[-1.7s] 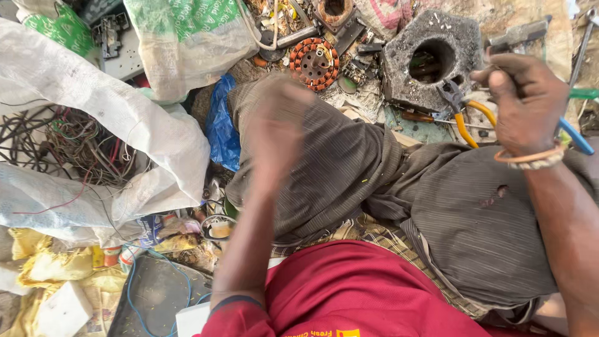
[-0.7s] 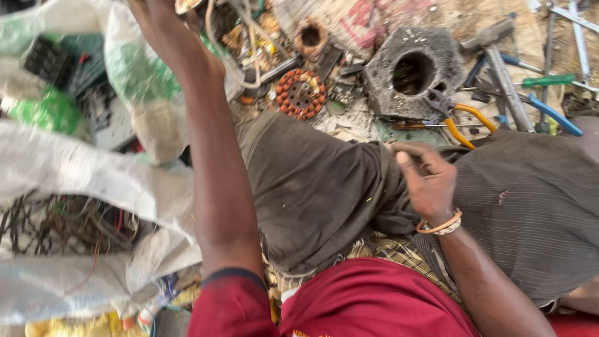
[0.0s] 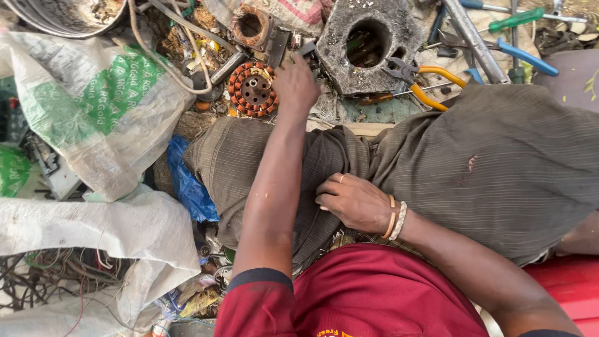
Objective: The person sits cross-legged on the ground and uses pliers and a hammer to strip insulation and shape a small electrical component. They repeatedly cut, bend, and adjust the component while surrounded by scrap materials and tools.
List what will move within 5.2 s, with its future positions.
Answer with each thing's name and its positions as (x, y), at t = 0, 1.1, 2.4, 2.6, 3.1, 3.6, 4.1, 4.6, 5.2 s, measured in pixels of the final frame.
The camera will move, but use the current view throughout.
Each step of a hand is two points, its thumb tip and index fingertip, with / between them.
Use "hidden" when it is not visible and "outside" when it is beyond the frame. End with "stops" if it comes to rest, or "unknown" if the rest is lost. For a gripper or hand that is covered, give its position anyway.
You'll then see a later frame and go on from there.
steel-handled hammer: (465, 27) (465, 27) (462, 17) (464, 8) outside (369, 34) (363, 36) (368, 31) (373, 30)
small red and metal electrical component: hidden hidden (336, 30) (335, 35) (332, 29) (325, 35) (326, 43) (329, 42) (331, 42)
left hand: (304, 73)/(288, 51) (289, 37)/(284, 37) (342, 48)/(336, 15) (340, 41)/(335, 24) (330, 40)/(328, 21) (321, 42)/(321, 3) (317, 46)/(316, 3) (316, 47)/(314, 7) (326, 45)/(312, 7)
right hand: (327, 206)/(319, 200) (384, 145)/(379, 133) (466, 47)/(483, 27) (468, 27)/(479, 14) (423, 6)/(427, 18) (368, 57)/(384, 71) (365, 57)/(383, 66) (369, 52)/(387, 60) (373, 56)/(394, 61)

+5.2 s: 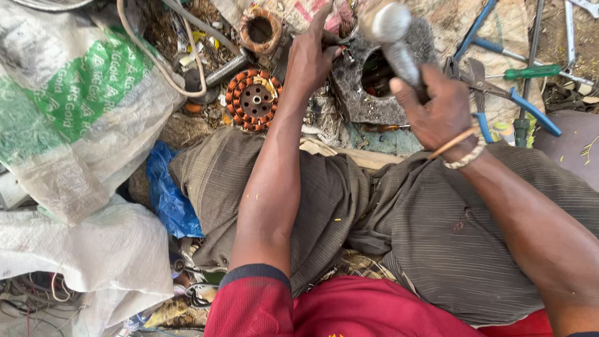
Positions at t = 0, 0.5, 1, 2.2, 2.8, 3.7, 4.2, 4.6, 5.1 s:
steel-handled hammer: (404, 64) (417, 57) (420, 52) (393, 68) (395, 65) (377, 82) (378, 82) stops
small red and metal electrical component: (344, 49) (349, 47) (352, 45) hidden (339, 47) (339, 77) (342, 79) stops
left hand: (337, 50)/(330, 4) (334, 55)/(349, 31) (350, 50)/(348, 42) (325, 119)/(323, 112) (332, 49)/(329, 51) (330, 78)/(327, 79) (334, 81)/(330, 79) (336, 81)/(331, 80) (338, 83)/(329, 80)
right hand: (394, 87)/(413, 93) (407, 79)/(421, 91) (413, 76)/(416, 93) (389, 87)/(394, 102) (392, 83)/(397, 101) (371, 101)/(384, 109) (375, 100)/(390, 104) stops

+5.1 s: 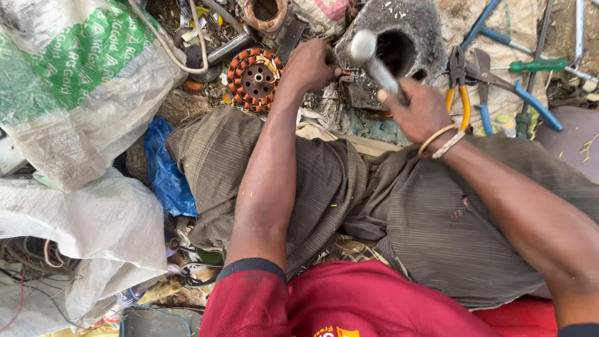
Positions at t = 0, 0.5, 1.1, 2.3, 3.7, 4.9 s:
steel-handled hammer: (384, 77) (388, 77) (404, 69) (418, 52) (405, 60) (380, 69)
small red and metal electrical component: (346, 73) (345, 77) (346, 70) (334, 54) (341, 62) (345, 67)
left hand: (340, 74)/(331, 72) (339, 66)/(334, 60) (338, 67)/(332, 63) (332, 42)/(325, 53) (331, 63)/(331, 69) (336, 66)/(337, 73)
right hand: (378, 95)/(393, 102) (384, 93)/(399, 100) (398, 90)/(411, 96) (410, 65)/(422, 80) (403, 82)/(413, 54) (385, 88)/(391, 62)

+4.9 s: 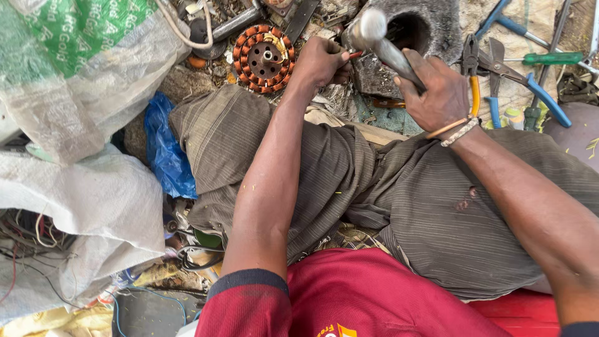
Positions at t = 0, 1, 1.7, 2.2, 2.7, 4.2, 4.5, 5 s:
steel-handled hammer: (394, 59) (396, 64) (443, 32) (495, 33) (535, 34) stops
yellow-handled pliers: (470, 77) (470, 77) (470, 77) (470, 77) (470, 77) (470, 77) (470, 77) (466, 65)
small red and metal electrical component: (356, 55) (359, 60) (360, 66) (358, 53) (475, 136) (471, 145) (453, 111) (416, 76)
left hand: (346, 54)/(346, 61) (354, 61)/(352, 63) (352, 70)/(351, 67) (352, 51)/(345, 48) (465, 164)/(461, 128) (485, 150)/(474, 132) (445, 111)/(455, 89) (418, 103)/(406, 61)
right hand: (398, 79)/(407, 52) (399, 82)/(412, 53) (433, 51)/(452, 25) (490, 25)/(491, 35) (475, 146)/(475, 116) (556, 148)/(540, 114) (477, 126)/(483, 98) (467, 78)/(487, 35)

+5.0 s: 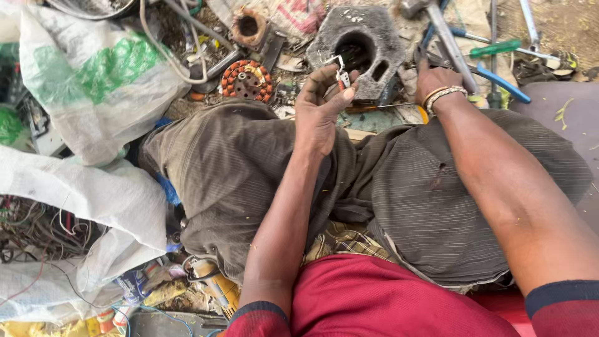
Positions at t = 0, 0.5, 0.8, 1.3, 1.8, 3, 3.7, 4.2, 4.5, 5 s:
yellow-handled pliers: (418, 84) (427, 73) (426, 41) (362, 84) (356, 96) (352, 96) (344, 110) (340, 118) (345, 120) (359, 114)
small red and metal electrical component: (343, 76) (341, 72) (333, 63) (298, 46) (305, 49) (293, 48) (310, 54) (313, 61) (317, 65) (337, 78)
left hand: (350, 94)/(335, 68) (346, 88)/(335, 60) (333, 83)/(324, 57) (292, 65)/(289, 42) (304, 68)/(299, 44) (275, 64)/(291, 49) (287, 66)/(304, 50) (287, 67)/(309, 49) (288, 71)/(311, 58) (300, 85)/(328, 68)
right hand: (421, 93)/(427, 60) (434, 70)/(437, 65) (416, 92)/(404, 43) (367, 100)/(352, 67) (359, 110)/(344, 75) (342, 113)/(339, 99) (341, 121)/(329, 112) (334, 121)/(335, 138) (333, 131)/(338, 139) (346, 133)/(347, 131)

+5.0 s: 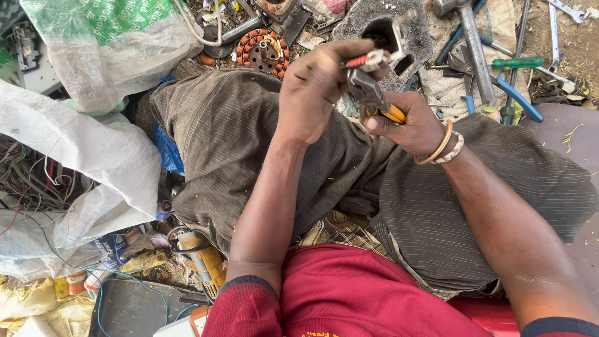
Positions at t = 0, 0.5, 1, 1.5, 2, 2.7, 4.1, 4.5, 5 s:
yellow-handled pliers: (379, 105) (414, 91) (452, 67) (467, 65) (459, 63) (421, 75) (377, 105) (378, 118) (383, 123)
small red and metal electrical component: (369, 61) (375, 84) (392, 81) (393, 71) (390, 58) (358, 52) (351, 56) (362, 75) (379, 70)
left hand: (333, 62)/(365, 48) (375, 92)/(380, 73) (376, 88)/(390, 63) (387, 86)/(379, 72) (389, 86)/(382, 54) (353, 62)/(359, 41) (332, 61)/(358, 51) (340, 69)/(365, 69) (351, 79)/(371, 63)
right hand: (365, 123)/(364, 122) (400, 91)/(400, 69) (421, 81)/(428, 57) (418, 86)/(439, 56) (411, 93)/(431, 68) (403, 87)/(415, 64) (361, 128)/(372, 126) (359, 142)/(371, 132) (381, 133)/(364, 132)

